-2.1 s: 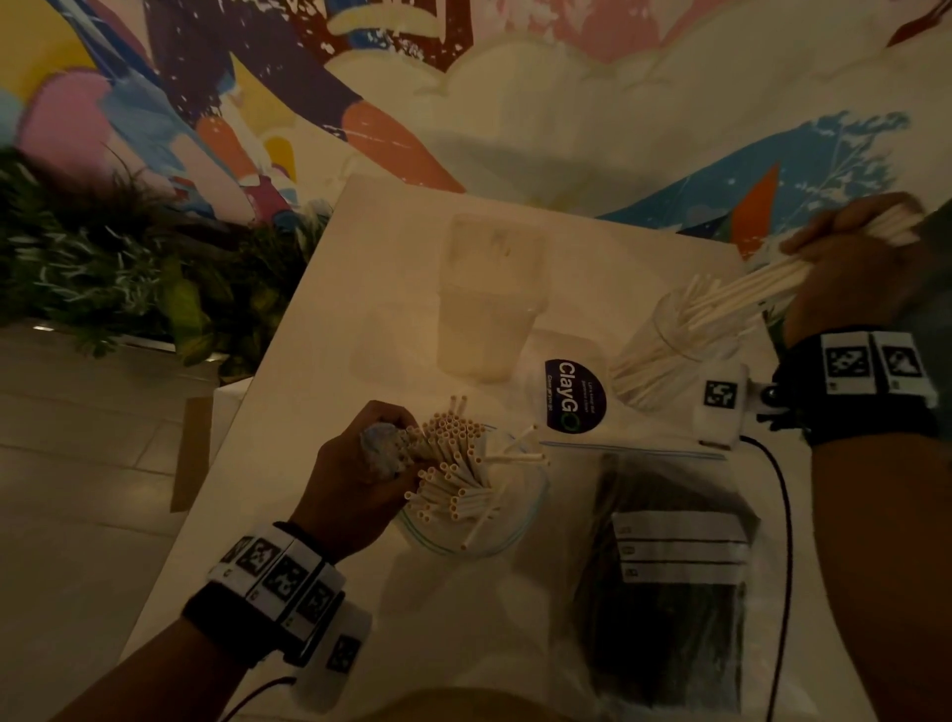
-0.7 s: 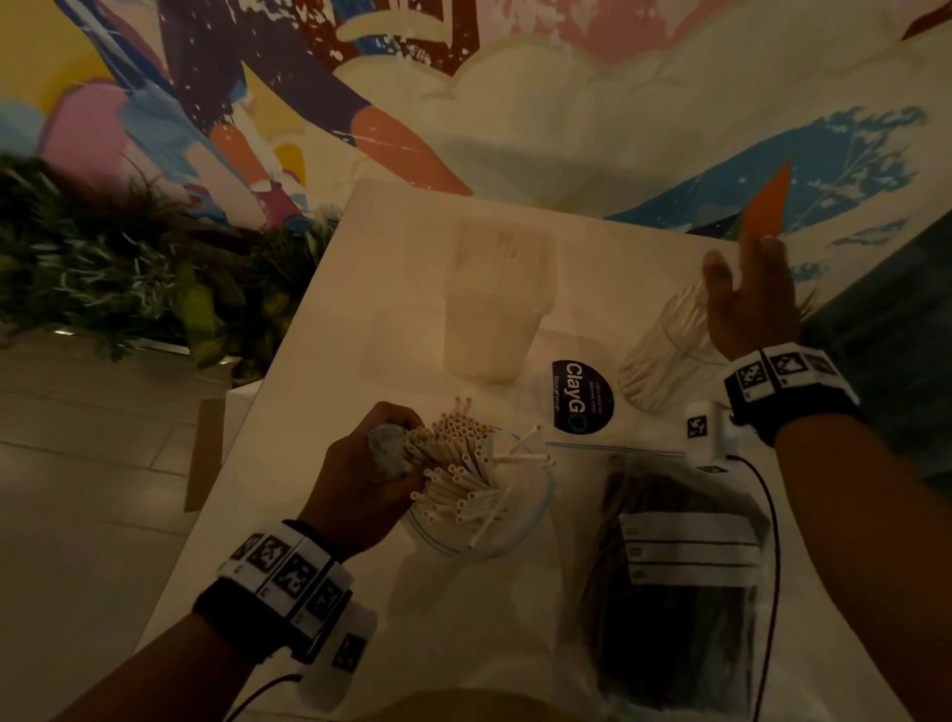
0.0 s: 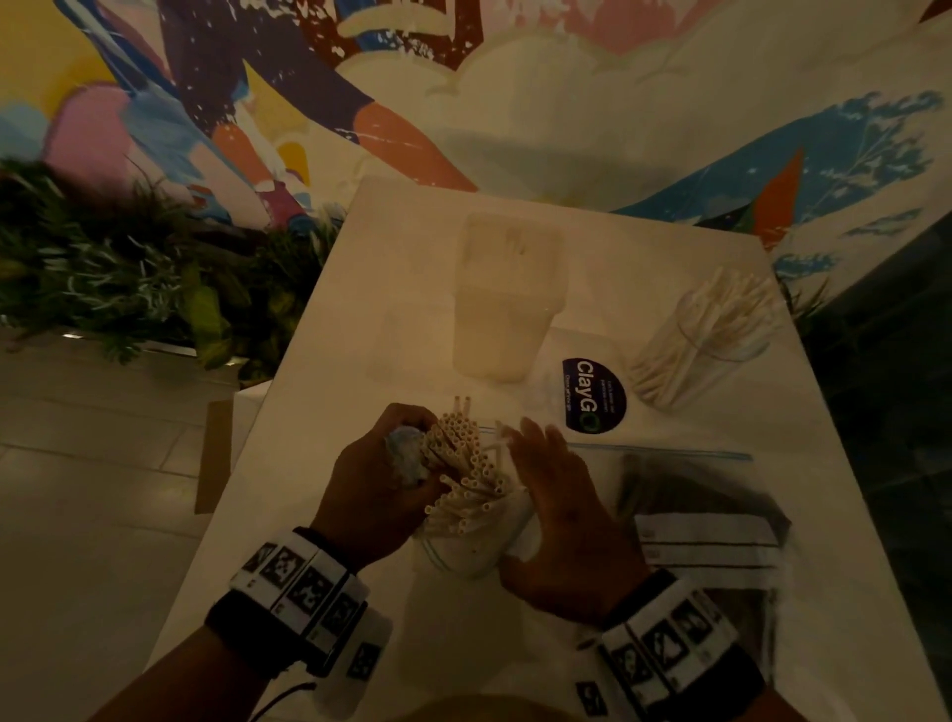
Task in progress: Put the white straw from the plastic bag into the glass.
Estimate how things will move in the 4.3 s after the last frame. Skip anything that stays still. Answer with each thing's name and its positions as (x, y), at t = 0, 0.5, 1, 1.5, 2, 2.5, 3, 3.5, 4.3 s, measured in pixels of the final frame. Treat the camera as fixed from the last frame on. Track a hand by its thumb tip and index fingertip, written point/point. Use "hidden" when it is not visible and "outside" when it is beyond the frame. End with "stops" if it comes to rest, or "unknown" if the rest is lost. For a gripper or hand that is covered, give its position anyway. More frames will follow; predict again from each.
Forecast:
clear zip bag of white straws: (469, 500) (469, 512) (475, 513) (485, 506) (483, 502) (493, 503) (492, 508) stops
bunch of white straws: hidden hidden (508, 465) (557, 447) (550, 464) (593, 458) (790, 349) (830, 277) (782, 297)
left hand: (453, 471)/(441, 428) (470, 481)/(453, 389) (491, 504)/(490, 401) (473, 467)/(469, 423) (459, 464)/(457, 418) (460, 462)/(457, 424) (457, 467)/(454, 428) (452, 471)/(447, 431) (453, 470)/(445, 433)
right hand: (495, 558)/(511, 430) (449, 544)/(505, 413) (490, 474)/(495, 422) (544, 433)/(527, 419) (521, 448)/(538, 465) (550, 451)/(570, 456) (746, 314)/(760, 312) (811, 240)/(811, 217) (781, 246)/(764, 256)

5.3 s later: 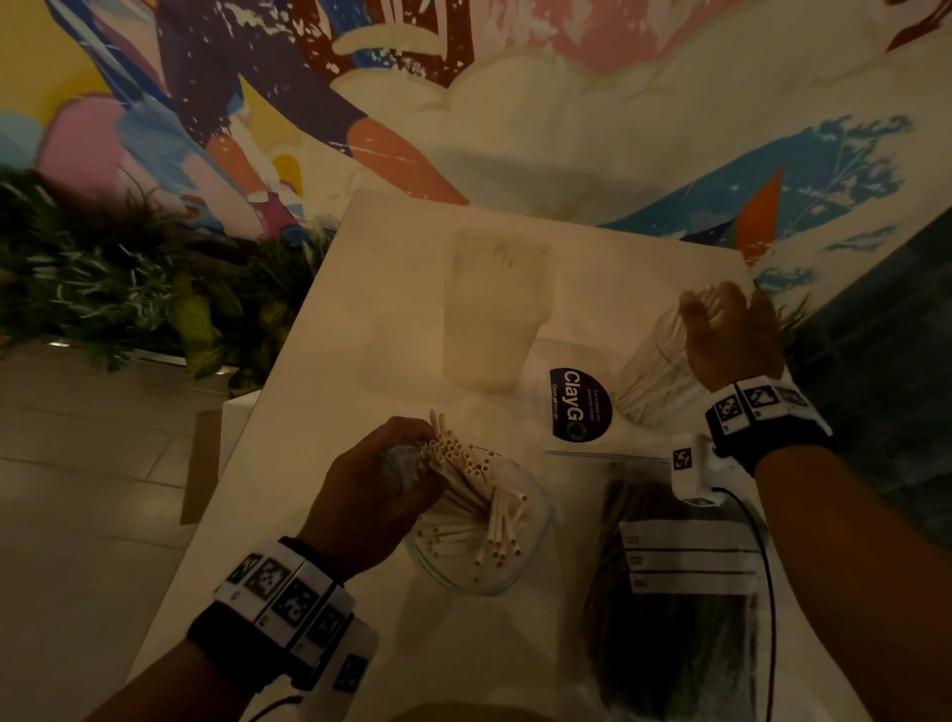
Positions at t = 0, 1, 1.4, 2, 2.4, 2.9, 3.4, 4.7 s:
bunch of white straws: hidden hidden (497, 500) (518, 486) (541, 449) (530, 446) (562, 456) (832, 280)
left hand: (443, 475)/(435, 441) (452, 472)/(438, 403) (488, 515)/(467, 397) (465, 482)/(470, 433) (452, 482)/(460, 422) stops
right hand: (685, 293)/(733, 283) (432, 530)/(485, 411) (465, 501)/(483, 432) (498, 487)/(491, 456) (516, 442)/(523, 436) (503, 437)/(504, 442) (524, 456)/(538, 467) (796, 236)/(833, 243)

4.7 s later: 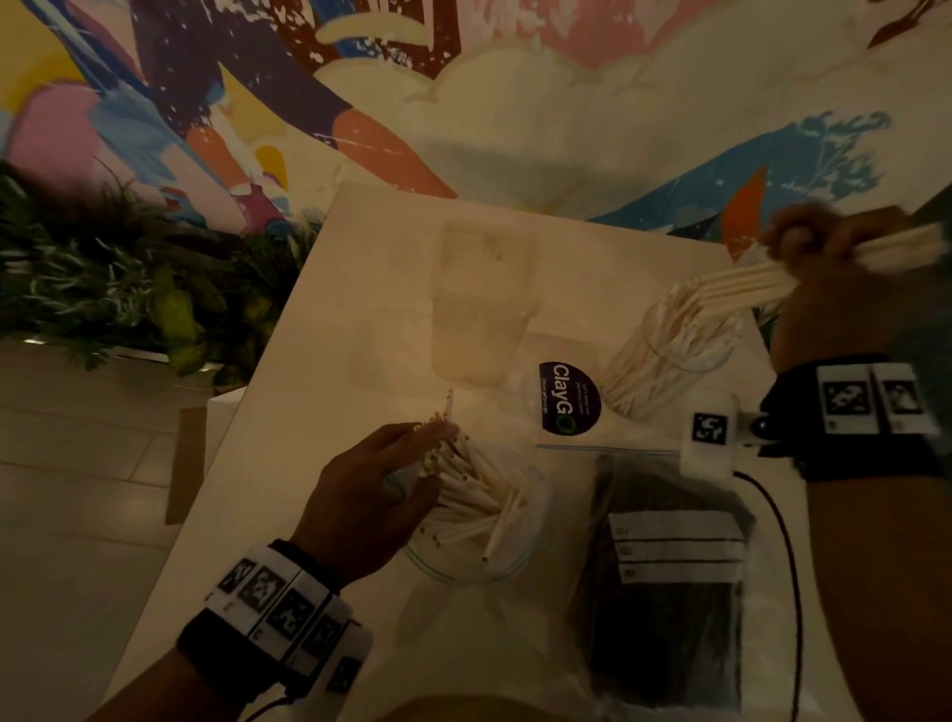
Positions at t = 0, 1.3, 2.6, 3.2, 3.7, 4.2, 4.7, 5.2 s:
clear zip bag of white straws: (476, 509) (472, 508) (472, 509) (463, 514) (466, 510) (469, 496) (469, 491) (471, 484)
bunch of white straws: (815, 274) (721, 320) hidden hidden hidden hidden hidden hidden
bunch of white straws: hidden hidden hidden hidden (499, 469) (547, 453) (547, 443) (545, 438)
left hand: (437, 480)/(447, 416) (435, 478)/(444, 412) (439, 477)/(445, 409) (465, 570)/(469, 425) (459, 478)/(461, 428) (441, 479)/(446, 437) (441, 467)/(447, 423) (449, 463)/(456, 426)
right hand: (780, 230)/(816, 237) (766, 249)/(720, 290) (550, 432)/(540, 370) (464, 531)/(479, 437) (476, 470)/(469, 439) (523, 455)/(510, 449) (512, 437)/(517, 442) (507, 433)/(520, 443)

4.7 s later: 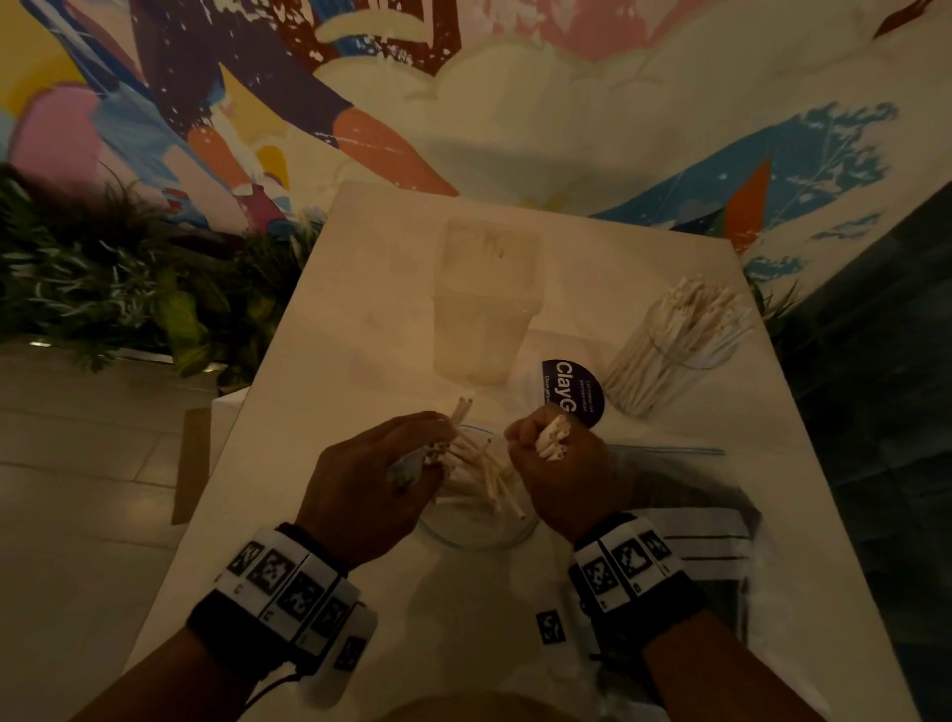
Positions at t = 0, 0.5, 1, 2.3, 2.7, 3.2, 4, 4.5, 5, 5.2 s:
bunch of white straws: (552, 441) (550, 436) (606, 420) (764, 285) (744, 296) hidden hidden hidden hidden hidden
right hand: (517, 435)/(522, 440) (511, 431)/(524, 441) (573, 393)/(604, 407) (769, 204)/(774, 231) (813, 213)/(740, 267) (714, 256)/(739, 237) (670, 304)/(687, 278) (538, 419)/(519, 356) (498, 535)/(488, 430) (461, 493)/(472, 409)

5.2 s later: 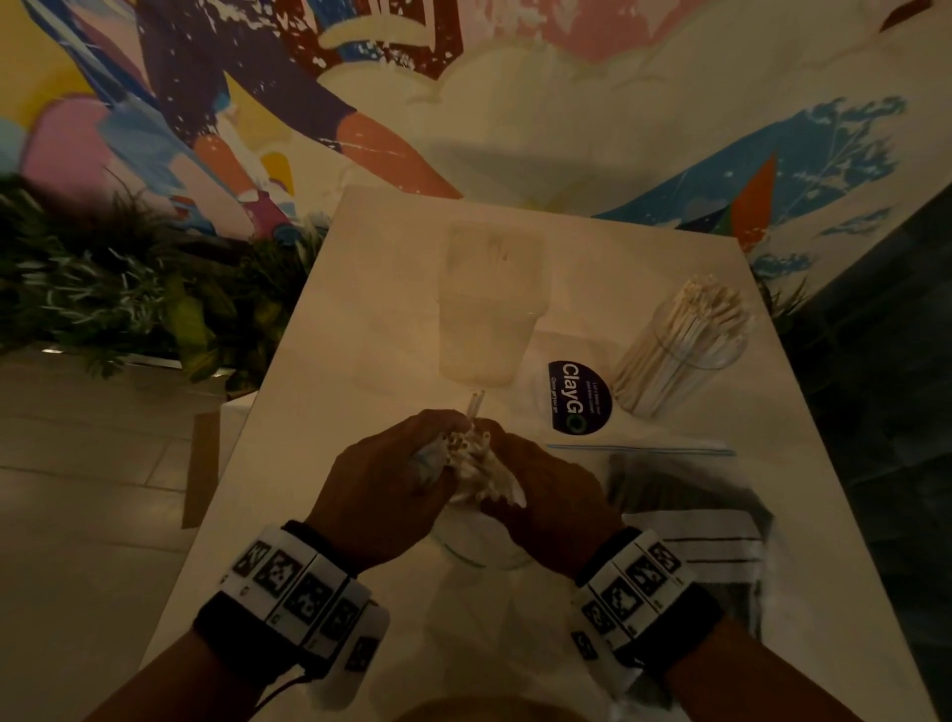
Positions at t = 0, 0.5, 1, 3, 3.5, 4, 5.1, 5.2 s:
bunch of white straws: (495, 476) (492, 475) (539, 457) (821, 283) (811, 266) (828, 259) (797, 275) (780, 284)
left hand: (462, 470)/(468, 422) (469, 473)/(467, 438) (451, 465)/(456, 445) unknown
right hand: (468, 498)/(477, 413) (475, 465)/(470, 455) (512, 441)/(513, 436) outside (867, 170)/(807, 220) (883, 166)/(834, 217) (829, 201)/(778, 246) (797, 220)/(759, 259)

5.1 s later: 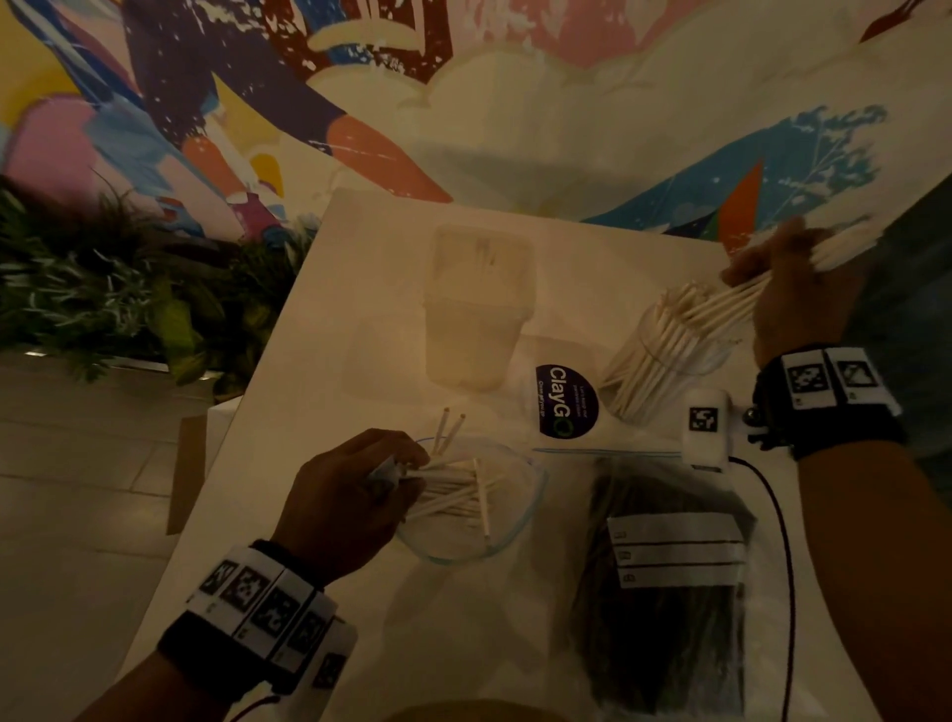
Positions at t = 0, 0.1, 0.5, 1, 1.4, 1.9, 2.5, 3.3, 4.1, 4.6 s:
bunch of white straws: (776, 281) (760, 289) (712, 313) hidden hidden hidden hidden hidden hidden hidden
bunch of white straws: hidden hidden hidden hidden hidden hidden (457, 485) (527, 443) (548, 448) (727, 344)
left hand: (422, 483)/(423, 461) (422, 480)/(423, 463) (420, 483)/(422, 460) (423, 484)/(425, 461) (424, 478)/(426, 456) (447, 499)/(432, 414) (440, 514)/(408, 391) (426, 478)/(425, 458) (422, 482)/(424, 463) (421, 484)/(422, 462)
right hand: (806, 209)/(758, 253) (776, 227)/(739, 265) (708, 264)/(807, 243) (697, 250)/(756, 219) (627, 285)/(667, 235) (487, 543)/(474, 425) (423, 487)/(428, 438) (510, 437)/(507, 444) (519, 459)/(513, 464) (645, 351)/(707, 340)

